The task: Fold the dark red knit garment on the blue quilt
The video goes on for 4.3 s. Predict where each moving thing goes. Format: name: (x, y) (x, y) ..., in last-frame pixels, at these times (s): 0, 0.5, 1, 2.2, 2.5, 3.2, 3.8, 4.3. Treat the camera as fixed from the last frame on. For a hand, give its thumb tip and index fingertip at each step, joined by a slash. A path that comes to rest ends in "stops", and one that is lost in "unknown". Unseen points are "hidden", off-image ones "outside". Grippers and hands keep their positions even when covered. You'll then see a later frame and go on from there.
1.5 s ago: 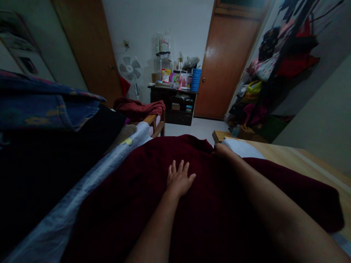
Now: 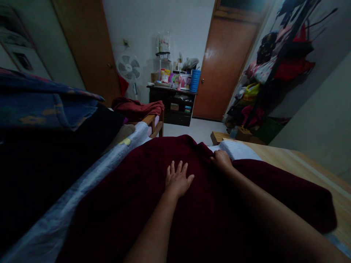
right hand: (211, 157)/(214, 157) (218, 141)/(217, 142) (214, 143)/(213, 144) (194, 155)/(197, 149) (195, 168)/(195, 161) (196, 175)/(196, 167) (192, 177)/(190, 169) (193, 177)/(190, 169)

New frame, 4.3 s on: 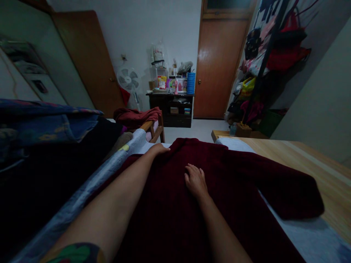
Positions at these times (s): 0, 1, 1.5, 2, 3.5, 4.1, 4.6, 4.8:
right hand: (186, 175)/(184, 168) (186, 174)/(184, 167) (179, 178)/(183, 167) (179, 177)/(184, 166) (191, 154)/(194, 150) (206, 143)/(211, 143) (205, 148)/(209, 146) (209, 143)/(212, 143)

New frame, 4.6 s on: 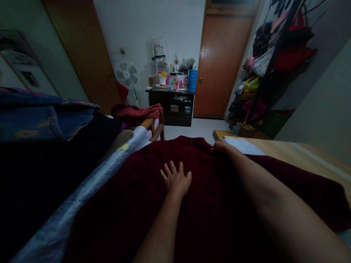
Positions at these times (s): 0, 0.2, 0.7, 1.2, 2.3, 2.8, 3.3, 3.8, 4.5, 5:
dark red knit garment: (186, 203) (186, 203) (187, 203) (185, 208) (185, 208) (185, 208) (185, 212) (186, 210) (186, 215) (187, 219)
right hand: (211, 149)/(215, 146) (215, 143)/(218, 143) (206, 145)/(206, 144) (200, 151)/(203, 145) (203, 185)/(208, 174) (215, 205)/(218, 190) (269, 197)/(273, 201) (272, 200)/(275, 199) (311, 262)/(314, 251) outside

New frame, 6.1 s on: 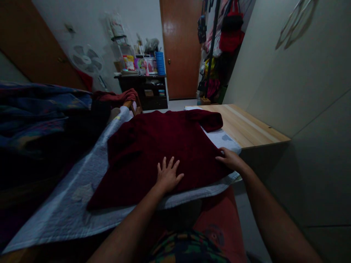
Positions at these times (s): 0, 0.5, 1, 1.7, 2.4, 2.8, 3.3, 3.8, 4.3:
left hand: (183, 174)/(179, 161) (190, 187)/(191, 174) (194, 188)/(191, 171) (179, 185)/(184, 183) (177, 191)/(180, 185) (177, 190)/(180, 185) (167, 180)/(169, 179) (153, 171)/(153, 170) (140, 167)/(143, 168)
right hand: (216, 158)/(216, 152) (219, 157)/(217, 155) (221, 152)/(219, 147) (217, 158)/(216, 153) (194, 190)/(193, 184) (194, 186)/(196, 186) (191, 171)/(193, 175) (185, 163)/(187, 168) (184, 169)/(187, 172)

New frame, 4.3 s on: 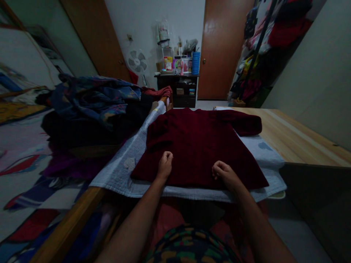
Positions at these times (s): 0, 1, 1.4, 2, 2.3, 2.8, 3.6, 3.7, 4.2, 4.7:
left hand: (171, 154)/(173, 156) (152, 158)/(151, 150) (149, 155)/(152, 149) (180, 167)/(180, 159) (186, 171)/(186, 161) (164, 162)/(162, 153) (155, 161)/(151, 145) (154, 161)/(151, 145) (152, 158)/(154, 149) (150, 153)/(153, 149)
right hand: (213, 166)/(214, 170) (218, 173)/(218, 178) (219, 178)/(213, 175) (218, 172)/(213, 171) (209, 171)/(208, 164) stops

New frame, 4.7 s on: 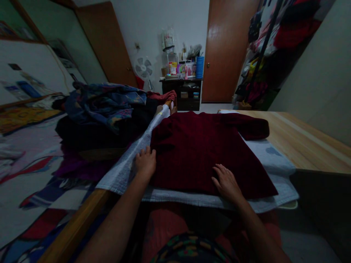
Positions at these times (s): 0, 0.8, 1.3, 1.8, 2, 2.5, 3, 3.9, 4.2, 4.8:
left hand: (154, 157)/(157, 152) (184, 168)/(184, 163) (180, 161)/(181, 162) (182, 165)/(183, 163) (183, 166)/(184, 166) (171, 155)/(171, 157) (188, 167)/(187, 165) (202, 173)/(202, 170) (200, 163)/(202, 163) (204, 168)/(204, 158)
right hand: (213, 177)/(213, 168) (213, 177)/(212, 168) (213, 177)/(212, 168) (213, 177)/(212, 168) (213, 177)/(212, 168) (213, 177)/(212, 168) (207, 181)/(212, 167) (213, 185)/(210, 183) (216, 182)/(214, 184) (217, 181)/(213, 182)

